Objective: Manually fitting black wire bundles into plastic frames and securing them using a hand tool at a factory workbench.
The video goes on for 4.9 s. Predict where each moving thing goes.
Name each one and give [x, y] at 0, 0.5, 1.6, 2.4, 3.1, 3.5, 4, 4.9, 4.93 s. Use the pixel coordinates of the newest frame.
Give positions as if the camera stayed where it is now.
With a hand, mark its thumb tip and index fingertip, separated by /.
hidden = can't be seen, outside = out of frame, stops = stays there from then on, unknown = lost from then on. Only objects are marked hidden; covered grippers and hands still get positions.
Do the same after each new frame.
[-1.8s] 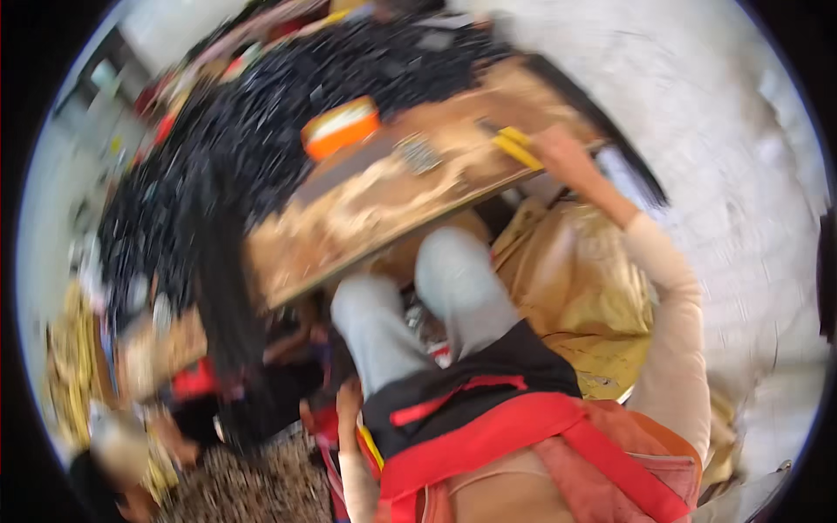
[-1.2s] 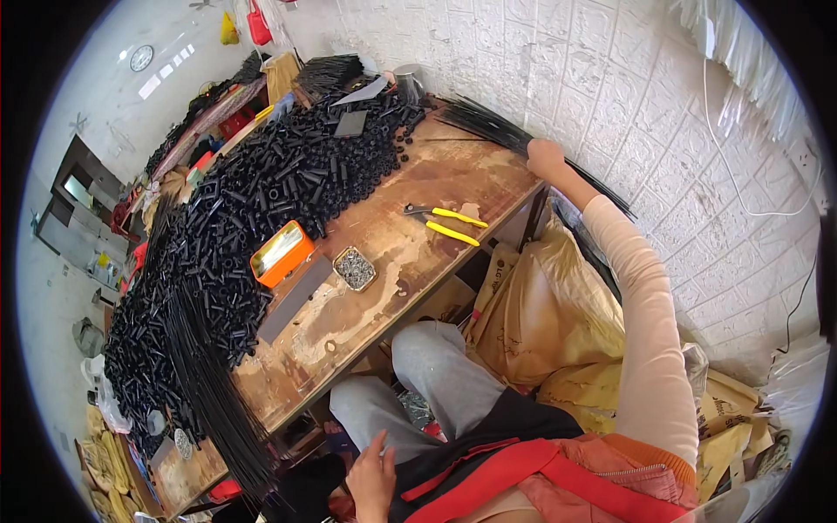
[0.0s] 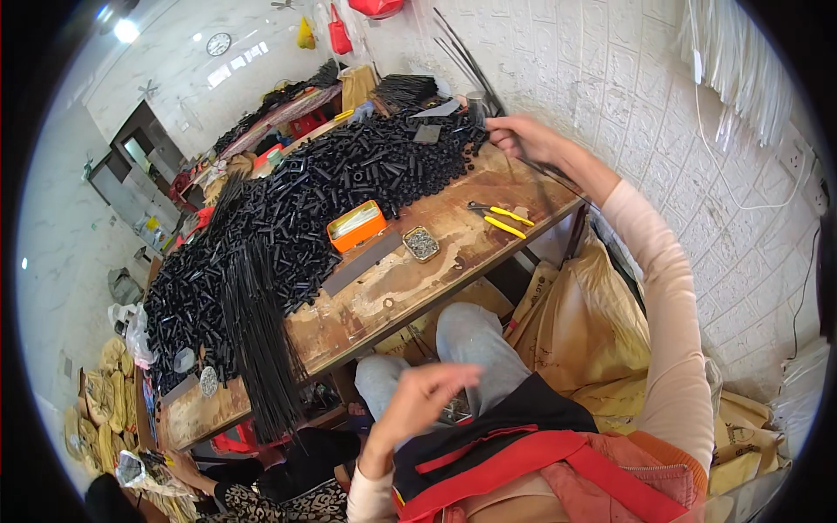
bundle of black umbrella ribs: [507, 131] [380, 306] [368, 285] [301, 332] [353, 314] [353, 293] [360, 305] [387, 328] [386, 326]
left hand: [459, 379]/[467, 359] [381, 310]/[396, 306] [372, 279]/[386, 273] [317, 336]/[325, 331] [363, 337]/[372, 318] [378, 328]/[379, 297] [356, 315]/[384, 300] [330, 280]/[347, 273] [325, 279]/[334, 272]
right hand: [486, 122]/[495, 133] [412, 276]/[401, 299] [561, 140]/[560, 137] [292, 173]/[295, 179] [280, 169]/[278, 191] [300, 211]/[297, 224] [306, 233]/[295, 249] [399, 365]/[392, 368] [395, 358]/[389, 360]

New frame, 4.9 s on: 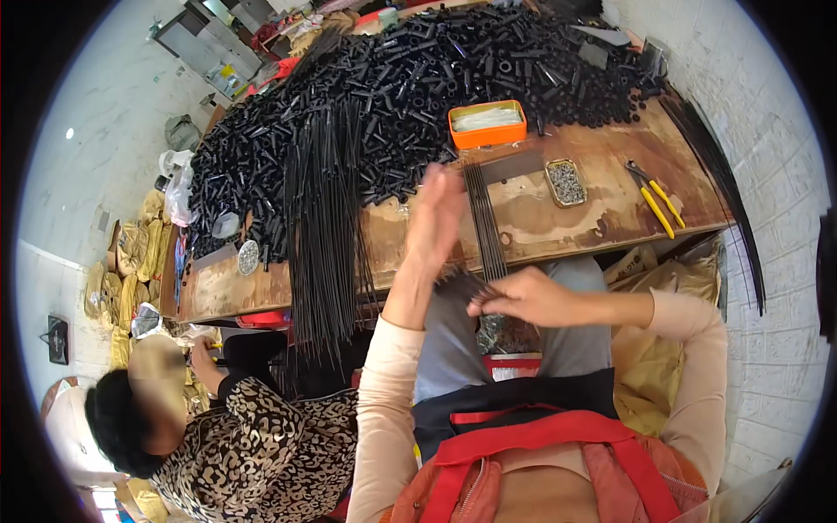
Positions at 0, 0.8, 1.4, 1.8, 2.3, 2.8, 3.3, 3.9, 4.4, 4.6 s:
bundle of black umbrella ribs: [493, 268] [491, 252] [488, 244] [484, 226] [483, 258] [488, 263] stops
thin silver wire: hidden hidden hidden [479, 112] [492, 213] [491, 218] [494, 221] [499, 218] [496, 223] [490, 231]
left hand: [434, 181]/[445, 173] [485, 291]/[489, 264] [499, 296]/[505, 260] [501, 283]/[499, 240] [482, 237]/[479, 209] [478, 237]/[479, 214] [479, 238]/[480, 214] [480, 239]/[482, 212] [476, 244]/[480, 213] [474, 246]/[481, 213]
right hand: [490, 312]/[480, 309] [496, 284]/[480, 270] [492, 123]/[499, 126] [493, 111]/[491, 111] [542, 220]/[498, 210] [537, 237]/[497, 219] [524, 228]/[514, 213] [549, 217]/[523, 202] [531, 221]/[515, 210] [526, 232]/[514, 220]

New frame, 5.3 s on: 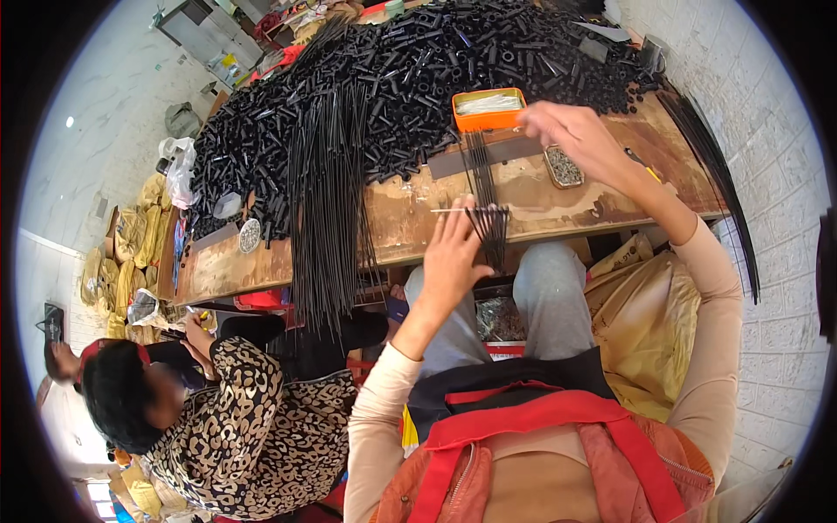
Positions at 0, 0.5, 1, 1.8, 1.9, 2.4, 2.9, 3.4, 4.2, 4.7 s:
bundle of black umbrella ribs: [492, 229] [488, 210] [490, 214] [488, 212] [489, 211] [490, 210] [487, 210] [487, 210] [495, 246] [497, 252]
thin silver wire: [484, 209] [496, 261] [494, 252] [488, 250] [488, 248] [487, 241] [497, 239] [509, 240] [513, 352] [513, 365]
left hand: [495, 267]/[495, 213] [503, 258]/[512, 210] [501, 258]/[515, 200] [504, 256]/[510, 203] unknown
right hand: [534, 136]/[523, 125] [492, 104]/[491, 104] [504, 133]/[491, 129] [508, 141]/[493, 134] [502, 137]/[490, 130] [512, 134]/[511, 131] [502, 131]/[499, 129] [484, 130]/[483, 128] [492, 102]/[494, 103] [497, 130]/[496, 127]

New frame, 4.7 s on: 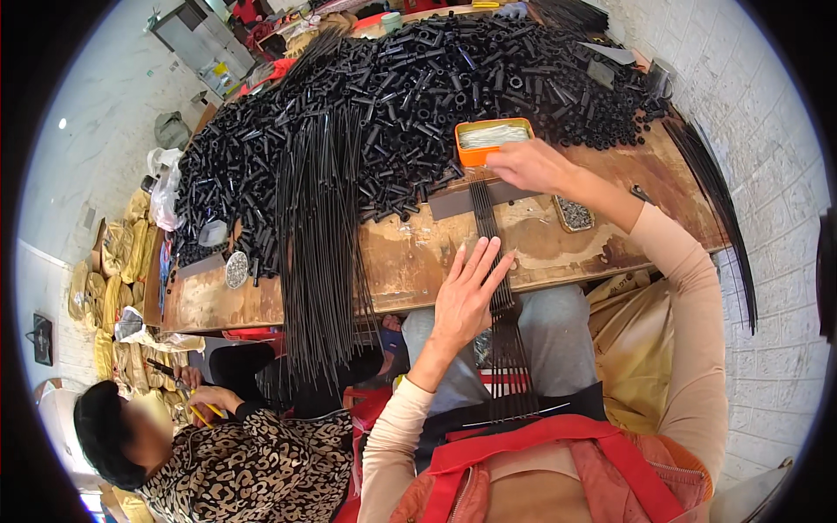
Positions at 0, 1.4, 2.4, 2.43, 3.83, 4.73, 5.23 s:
bundle of black umbrella ribs: [502, 301] hidden [513, 270] [518, 247] [528, 306] [513, 312] [510, 320]
thin silver wire: [517, 416] hidden [522, 176] [526, 129] hidden hidden hidden
right hand: [503, 165]/[502, 162] [497, 175]/[495, 175] [502, 312]/[492, 312] [511, 295]/[500, 299] [527, 316]/[521, 342] [503, 322]/[503, 318] [500, 325]/[499, 320]

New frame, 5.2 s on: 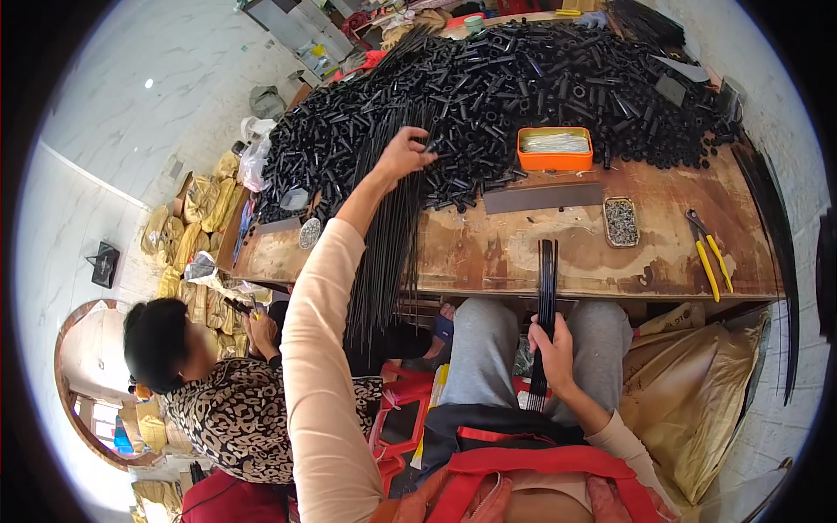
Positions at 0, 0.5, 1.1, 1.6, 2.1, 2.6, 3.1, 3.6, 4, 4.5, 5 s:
bundle of black umbrella ribs: [544, 324] [537, 322] [522, 337] [526, 467] [520, 464] [518, 463] [514, 468] stops
thin silver wire: hidden hidden hidden [508, 356] [516, 357] [523, 357] [524, 363] [524, 362] [520, 361] [514, 359] [512, 360]
thin silver wire: hidden hidden hidden [509, 348] [518, 349] [525, 350] [524, 357] [526, 356] [522, 353] [516, 352] [515, 353]
black plastic runner tube: hidden [445, 166] [504, 236] [400, 303] [455, 336] [453, 351] [453, 358] [457, 361] stops
small black plastic cap: hidden hidden hidden hidden [470, 313] [477, 336] [485, 345] [489, 349] [487, 347] [490, 347] [493, 346]
left hand: [429, 157]/[427, 141] [464, 169]/[453, 165] [526, 246]/[528, 247] [446, 296]/[457, 292] [473, 320]/[486, 304] [476, 342]/[487, 329] [479, 354]/[487, 351] [483, 358]/[489, 353] [481, 358]/[485, 354] [485, 368]/[492, 347] [485, 365]/[496, 345]
right hand: [534, 327]/[534, 322] [526, 325]/[526, 321] [523, 332]/[511, 331] [507, 389]/[504, 387] [510, 393]/[508, 390] [514, 392]/[511, 389] [509, 397]/[508, 397] [508, 397]/[509, 395] [501, 395]/[504, 391] [502, 392]/[504, 388] [508, 383]/[505, 380]

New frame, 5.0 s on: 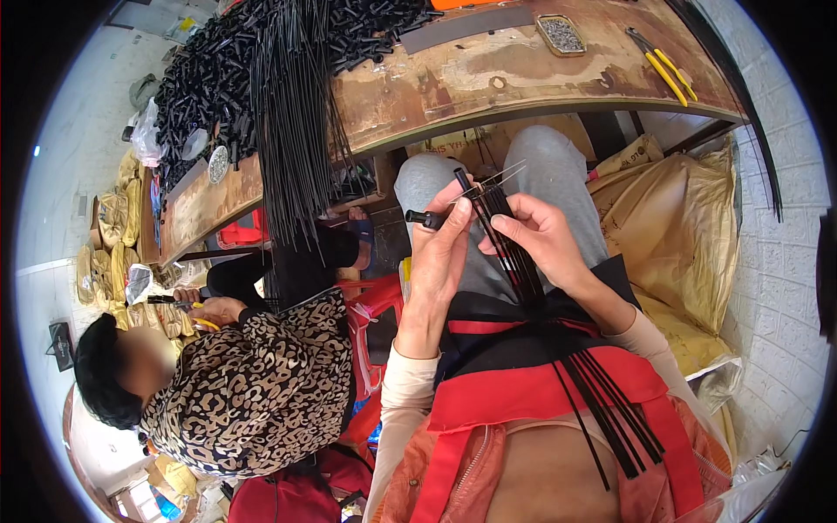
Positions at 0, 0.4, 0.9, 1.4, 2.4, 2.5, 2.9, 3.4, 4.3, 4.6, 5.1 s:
bundle of black umbrella ribs: [544, 324] [541, 322] [541, 323] [545, 327] [541, 319] [540, 319] [541, 320] [540, 321] [540, 323] [542, 322] [528, 306]
thin silver wire: [492, 188] [492, 189] [497, 192] [502, 188] [499, 186] [498, 186] [498, 186] [502, 183] [499, 182] [496, 183] [505, 177]
thin silver wire: [492, 179] [492, 180] [497, 183] [501, 178] [501, 176] [498, 177] [499, 176] [502, 173] [500, 173] [495, 175] [502, 166]
black plastic runner tube: [424, 218] [432, 212] [444, 222] [454, 224] [461, 162] [462, 163] [461, 166] [466, 161] [458, 167] [455, 168] [456, 156]
left hand: [462, 203]/[465, 179] [461, 205]/[465, 178] [465, 206]/[484, 189] [472, 205]/[485, 184] [464, 169]/[462, 152] [461, 165]/[459, 144] [463, 167]/[462, 151] [466, 166]/[457, 140] [471, 202]/[432, 149] [469, 203]/[434, 147] [471, 202]/[463, 173]
right hand: [498, 216]/[491, 217] [499, 219]/[490, 221] [501, 225]/[493, 223] [504, 225]/[486, 221] [501, 222]/[482, 208] [501, 222]/[481, 207] [500, 221]/[481, 205] [504, 217]/[486, 206] [500, 217]/[479, 208] [500, 218]/[481, 213] [496, 216]/[478, 203]

